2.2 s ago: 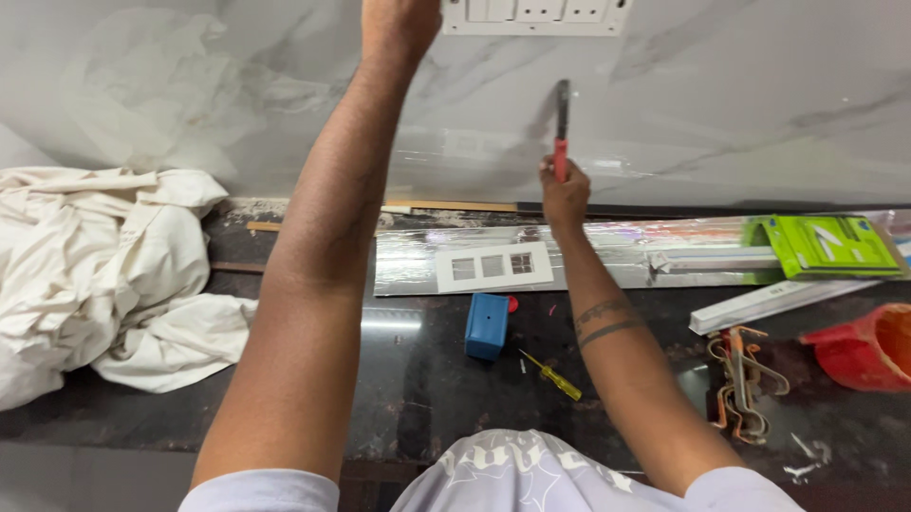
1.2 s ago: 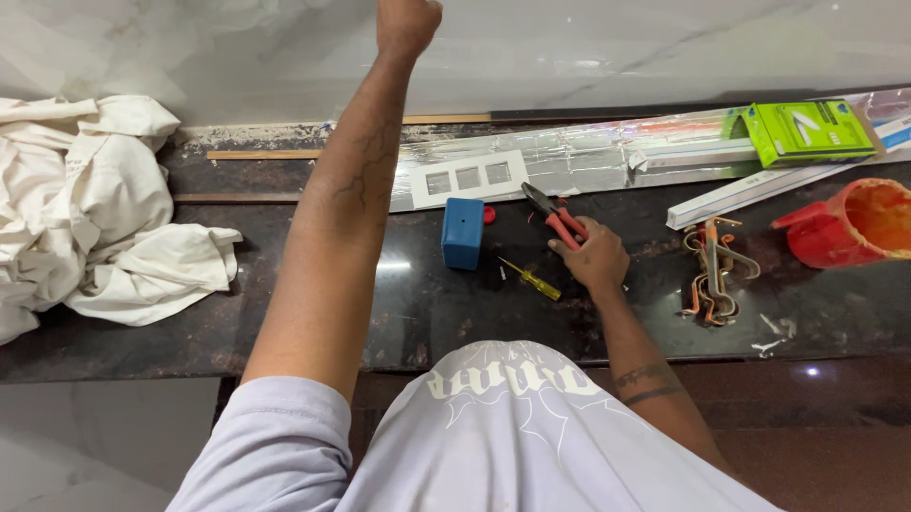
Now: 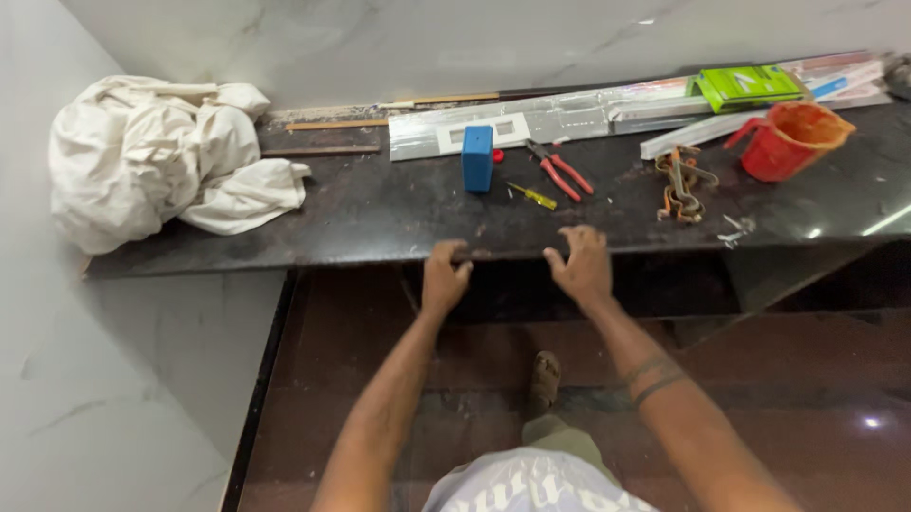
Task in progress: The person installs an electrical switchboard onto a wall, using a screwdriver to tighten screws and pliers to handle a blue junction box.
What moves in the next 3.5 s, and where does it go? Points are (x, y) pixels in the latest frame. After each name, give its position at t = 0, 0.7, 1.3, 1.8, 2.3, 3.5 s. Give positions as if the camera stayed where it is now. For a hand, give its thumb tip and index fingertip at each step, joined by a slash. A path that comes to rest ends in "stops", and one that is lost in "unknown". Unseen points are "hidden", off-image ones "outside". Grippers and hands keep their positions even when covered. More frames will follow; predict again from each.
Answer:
left hand: (468, 264)/(463, 244) outside outside outside outside (483, 311)/(481, 292)
right hand: (549, 253)/(565, 230) outside outside outside outside (527, 313)/(529, 299)

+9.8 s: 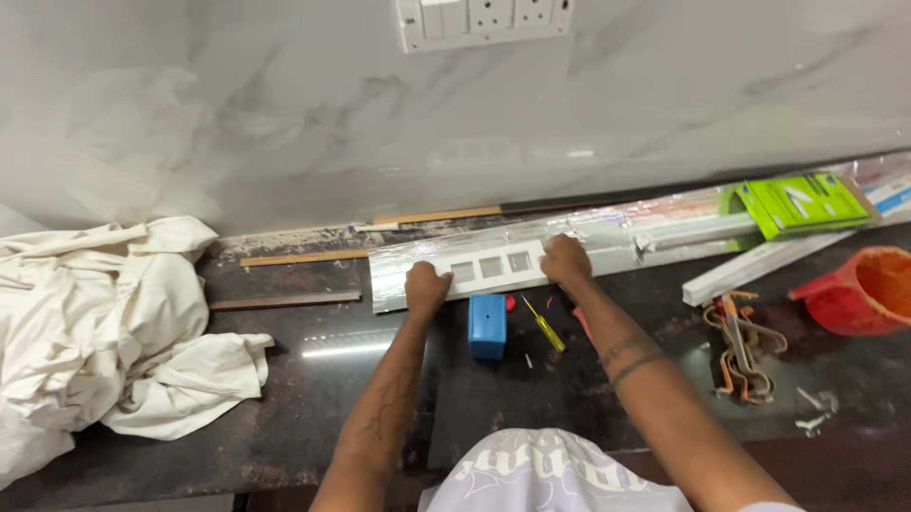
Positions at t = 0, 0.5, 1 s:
white switchboard cover plate: (491, 266) (501, 172) (490, 70)
left hand: (450, 271)/(433, 276) (440, 186)/(431, 187) (412, 67)/(402, 61)
right hand: (540, 257)/(549, 249) (566, 176)/(564, 163) (573, 51)/(576, 55)

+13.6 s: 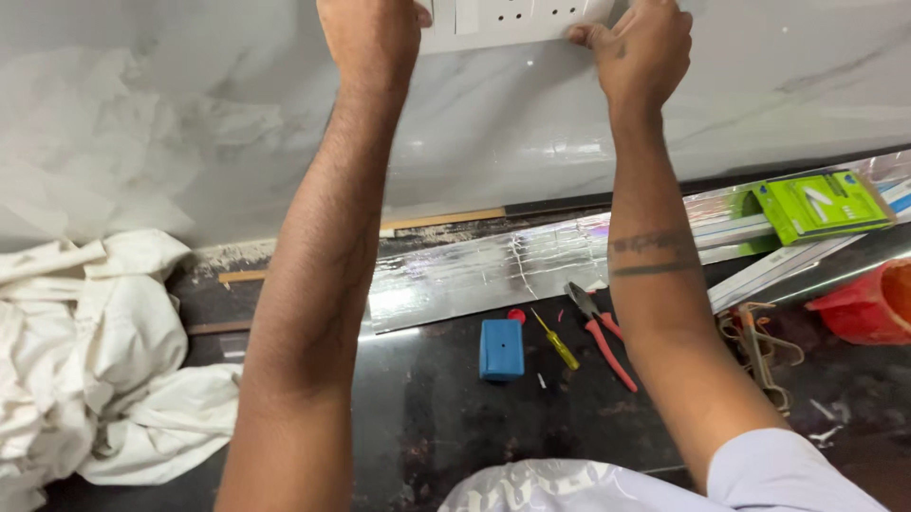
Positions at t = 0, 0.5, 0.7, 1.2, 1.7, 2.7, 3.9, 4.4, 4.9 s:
white switchboard cover plate: (512, 14) outside outside outside outside outside hidden hidden hidden
blue plastic box: (501, 348) (501, 348) (501, 348) (501, 348) (501, 348) (501, 348) (506, 351) (492, 382) (498, 394)
yellow screwdriver: (557, 341) (557, 341) (557, 341) (557, 341) (557, 341) (557, 341) (556, 355) (556, 359) (537, 373)
left hand: outside/(407, 10) outside outside outside unknown
right hand: (572, 27)/(619, 48) (470, 49)/(521, 63) (447, 51)/(497, 72) (395, 4)/(445, 29) outside (533, 152)/(570, 162) (551, 362)/(556, 347) (548, 365)/(556, 352) (589, 369)/(586, 356)

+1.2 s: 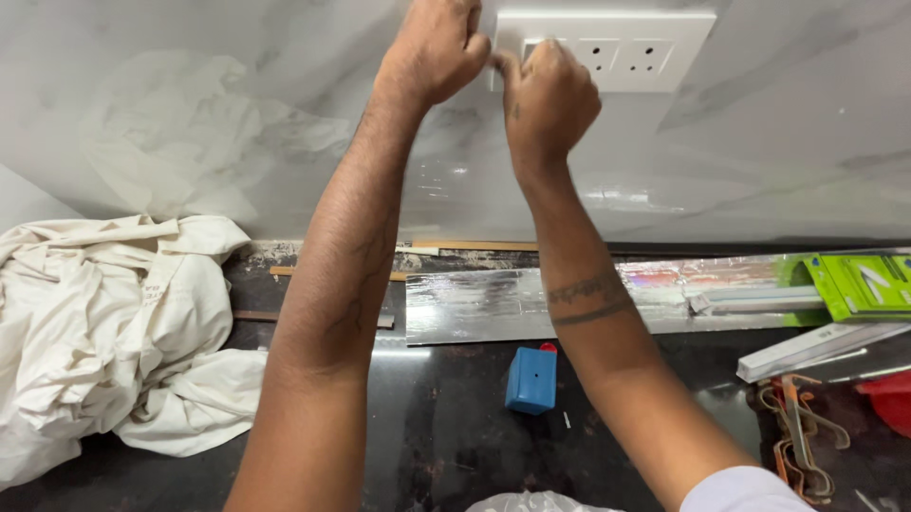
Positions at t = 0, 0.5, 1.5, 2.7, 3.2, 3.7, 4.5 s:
blue plastic box: (531, 380) (531, 380) (531, 380) (542, 384) (524, 413) (527, 427) (531, 426)
yellow screwdriver: (589, 380) (589, 380) (589, 380) (590, 396) (590, 401) (579, 408) (579, 408)
right hand: (490, 52)/(531, 77) (556, 31)/(594, 54) (592, 195)/(627, 209) (584, 403)/(590, 389) (581, 406)/(591, 394) (637, 408)/(635, 395) outside/(568, 479)

